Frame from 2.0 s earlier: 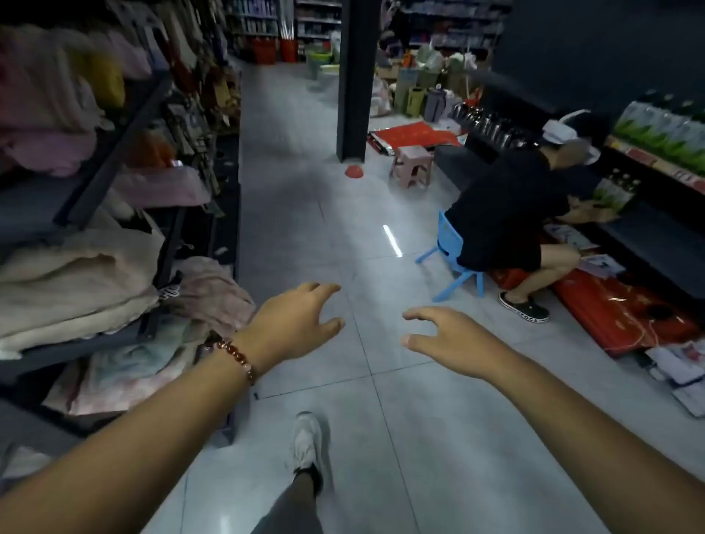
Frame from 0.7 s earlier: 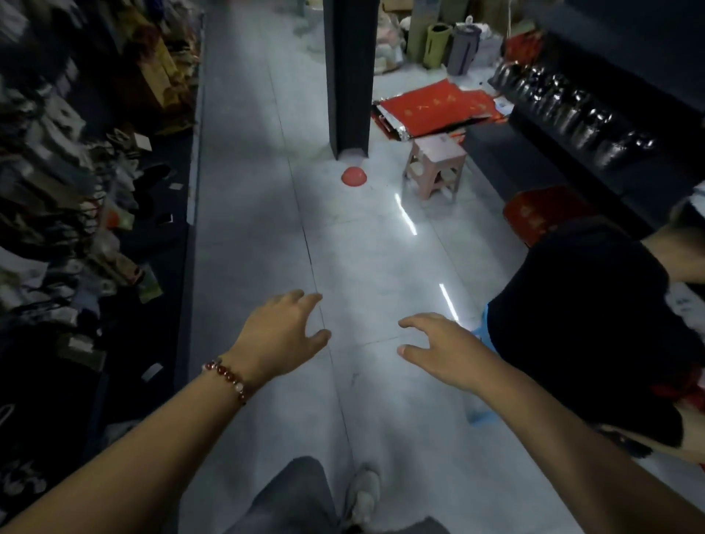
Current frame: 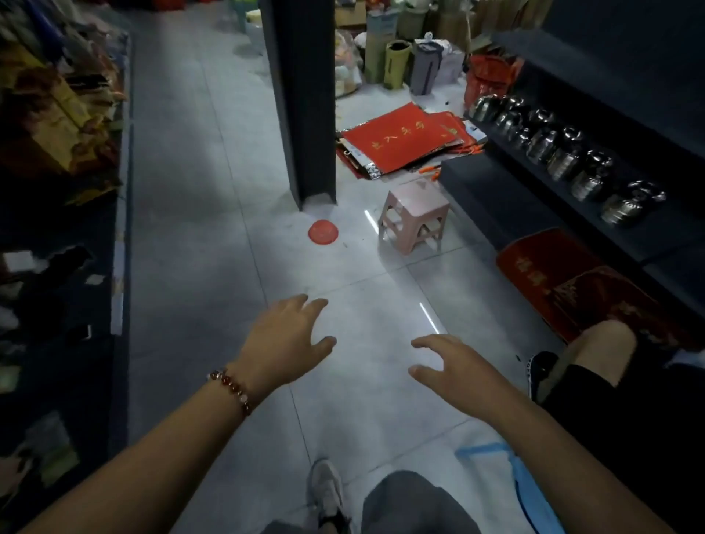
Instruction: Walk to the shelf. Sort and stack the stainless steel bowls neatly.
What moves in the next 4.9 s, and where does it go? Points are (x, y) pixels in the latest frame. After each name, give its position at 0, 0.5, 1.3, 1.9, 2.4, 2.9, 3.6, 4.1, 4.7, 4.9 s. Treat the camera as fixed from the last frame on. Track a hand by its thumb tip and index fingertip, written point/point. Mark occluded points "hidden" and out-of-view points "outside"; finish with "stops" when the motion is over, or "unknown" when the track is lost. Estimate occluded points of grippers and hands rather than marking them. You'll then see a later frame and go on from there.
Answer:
large steel bowl with barcode sticker: (485, 107) (485, 107) (485, 107) (485, 107) (485, 107) (485, 107) (485, 107) (488, 103) (489, 91) (496, 87)
left hand: (336, 334)/(325, 291) (386, 179)/(381, 159) (425, 65)/(416, 71) (486, 52)/(494, 44) (511, 61)/(514, 55) (486, 108)/(490, 104) (475, 107)/(481, 94) (476, 105)/(481, 87) (481, 97)/(483, 76) (481, 97)/(484, 75)
right hand: (410, 365)/(410, 339) (433, 199)/(436, 191) (459, 82)/(464, 82) (503, 60)/(519, 56) (519, 67)/(528, 62) (490, 108)/(500, 100) (477, 110)/(490, 100) (481, 105)/(499, 94) (486, 99)/(501, 82) (496, 91)/(507, 80)

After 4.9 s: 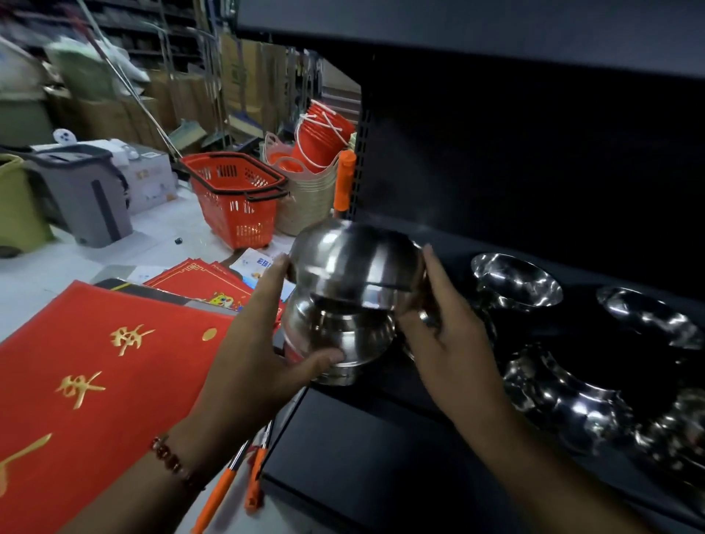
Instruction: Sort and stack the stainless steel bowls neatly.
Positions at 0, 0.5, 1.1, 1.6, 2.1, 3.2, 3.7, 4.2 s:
large steel bowl with barcode sticker: (356, 264) (400, 312) (402, 250) (392, 234) (402, 256) stops
large steel bowl with barcode sticker: (337, 330) (337, 330) (337, 330) (337, 330) (337, 330) (337, 313) (369, 288) (410, 314)
left hand: (344, 359)/(296, 255) (379, 399)/(354, 330) (390, 282)/(379, 246) (374, 258)/(367, 244) (358, 257)/(363, 236) (353, 382)/(326, 289) (377, 368)/(340, 260) (322, 298)/(345, 289)
right hand: (399, 302)/(423, 242) (467, 286)/(442, 309) (413, 289)/(421, 271) (397, 267)/(403, 261) (400, 272)/(400, 245) (361, 369)/(363, 288) (415, 317)/(430, 227) (480, 280)/(463, 263)

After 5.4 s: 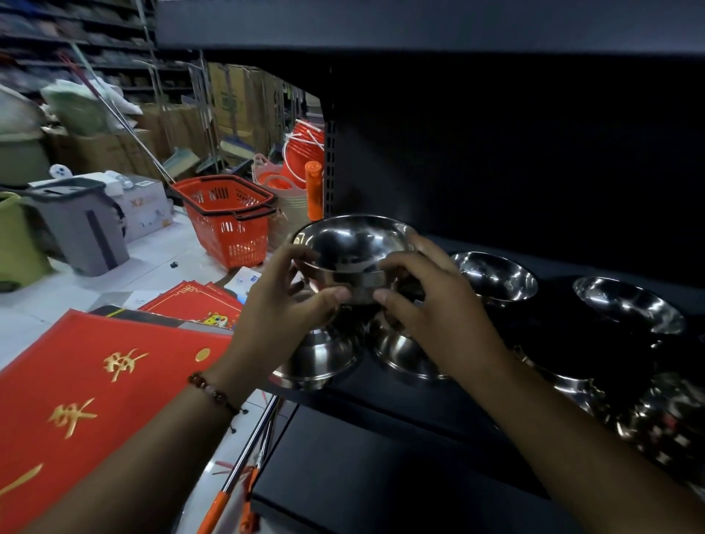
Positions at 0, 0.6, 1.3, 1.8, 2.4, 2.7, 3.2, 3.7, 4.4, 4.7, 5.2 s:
large steel bowl with barcode sticker: (355, 255) (362, 232) (360, 251) stops
large steel bowl with barcode sticker: (316, 355) (316, 355) (316, 355) (303, 339) (305, 325) (341, 319) (387, 355) (386, 334) (369, 252) (364, 221) (357, 231)
left hand: (352, 297)/(325, 261) (345, 252)/(338, 233) (321, 315)/(310, 275) (318, 394)/(292, 302) (309, 383)/(284, 290) (313, 368)/(309, 299) (324, 332)/(327, 281) (369, 386)/(339, 316) (354, 286)/(329, 241) (347, 250)/(329, 213) (345, 253)/(333, 232)
right hand: (377, 295)/(374, 266) (372, 256)/(367, 239) (341, 317)/(337, 268) (314, 372)/(324, 297) (345, 353)/(341, 270) (397, 301)/(381, 262) (424, 302)/(431, 337) (431, 304)/(418, 321) (384, 289)/(386, 255) (379, 254)/(378, 232) (377, 254)/(370, 236)

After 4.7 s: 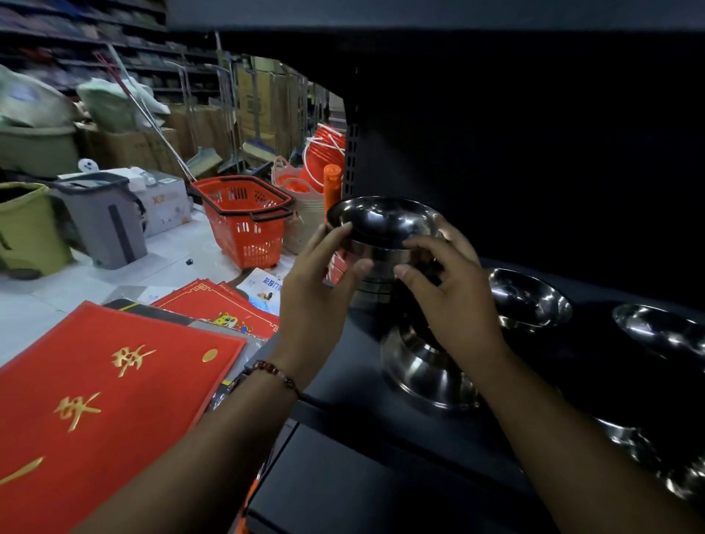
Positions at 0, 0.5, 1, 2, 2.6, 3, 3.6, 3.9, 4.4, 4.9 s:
large steel bowl with barcode sticker: (384, 231) (375, 241) (382, 249) stops
large steel bowl with barcode sticker: (427, 369) (427, 369) (427, 369) (442, 358) (421, 356) (414, 378) (397, 338) (392, 295) (385, 214) (379, 224)
left hand: (363, 262)/(346, 221) (360, 263)/(349, 240) (360, 287)/(347, 251) (457, 417)/(436, 321) (391, 327)/(401, 326) (353, 329)/(380, 338) (386, 411)/(359, 321) (389, 353)/(351, 261) (372, 259)/(337, 207) (371, 255)/(347, 218)
right hand: (398, 268)/(399, 244) (394, 267)/(388, 247) (404, 302)/(403, 254) (437, 395)/(440, 320) (480, 366)/(482, 292) (469, 347)/(461, 361) (465, 326)/(463, 281) (407, 358)/(421, 284) (394, 265)/(402, 228) (391, 254)/(400, 222)

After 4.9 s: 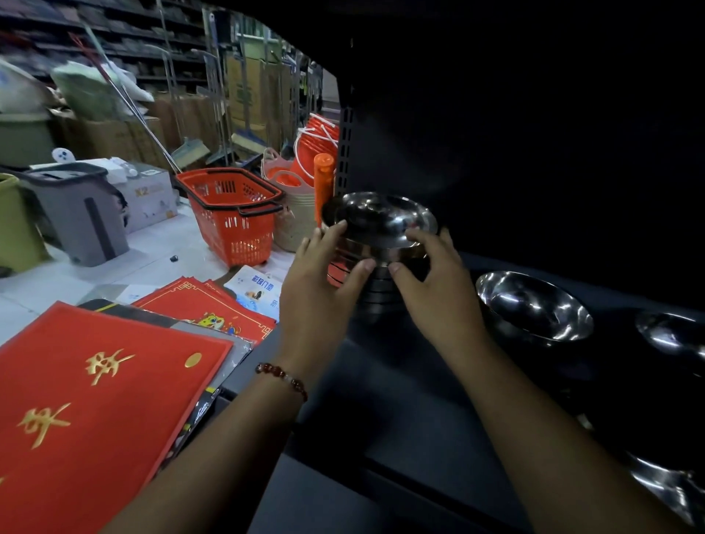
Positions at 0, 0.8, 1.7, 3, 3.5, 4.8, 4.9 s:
medium polished steel bowl: (655, 473) (655, 473) (524, 462) (575, 451) (581, 427) (554, 302) (556, 302)
left hand: (370, 260)/(342, 216) (488, 418)/(467, 342) outside/(515, 391) outside/(557, 383) (591, 483)/(519, 356) (541, 338)/(520, 293) (541, 338)/(520, 288)
right hand: (393, 259)/(403, 221) (525, 438)/(527, 343) outside/(580, 437) (629, 446)/(594, 449) (629, 516)/(643, 400) (554, 346)/(577, 305) (552, 347)/(577, 300)

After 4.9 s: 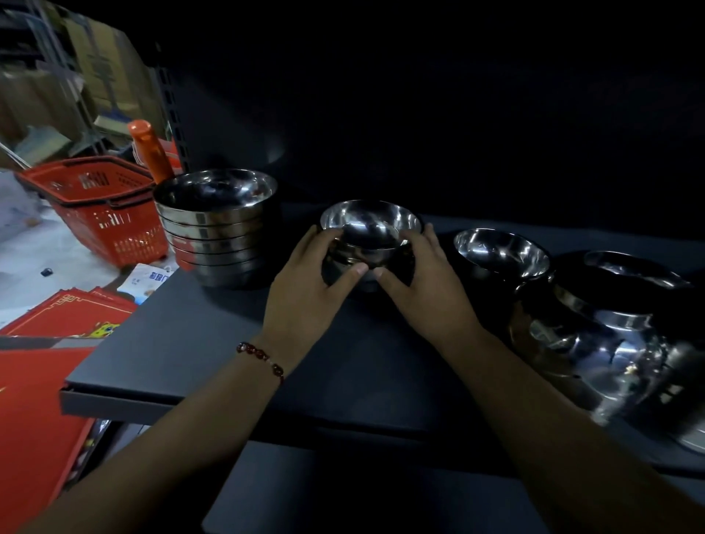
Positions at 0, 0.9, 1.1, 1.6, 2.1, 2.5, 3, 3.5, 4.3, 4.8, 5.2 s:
small polished steel bowl: (595, 323) (595, 323) (609, 329) (594, 310) (533, 295) (566, 269) (550, 248) (557, 220) (530, 248) stops
stack of small polished steel bowls: (578, 391) (578, 391) (578, 391) (578, 391) (578, 391) (578, 391) (578, 391) (578, 391) (578, 391) (577, 380) (426, 354)
left hand: (362, 264)/(345, 225) (573, 392)/(543, 283) (614, 412)/(563, 274) (606, 410)/(538, 255) (536, 378)/(469, 261) (516, 398)/(492, 258) (548, 344)/(510, 260) (546, 267)/(526, 225) (506, 270)/(494, 223) (611, 435)/(588, 298) (438, 400)/(418, 288)
right hand: (375, 270)/(393, 227) (625, 360)/(666, 283) (625, 384)/(666, 307) (621, 397)/(688, 289) (618, 347)/(634, 268) (649, 288)/(648, 236) (668, 278)/(667, 230) (581, 271)/(587, 237) (565, 262)/(548, 233) (581, 354)/(589, 298) (427, 383)/(448, 295)

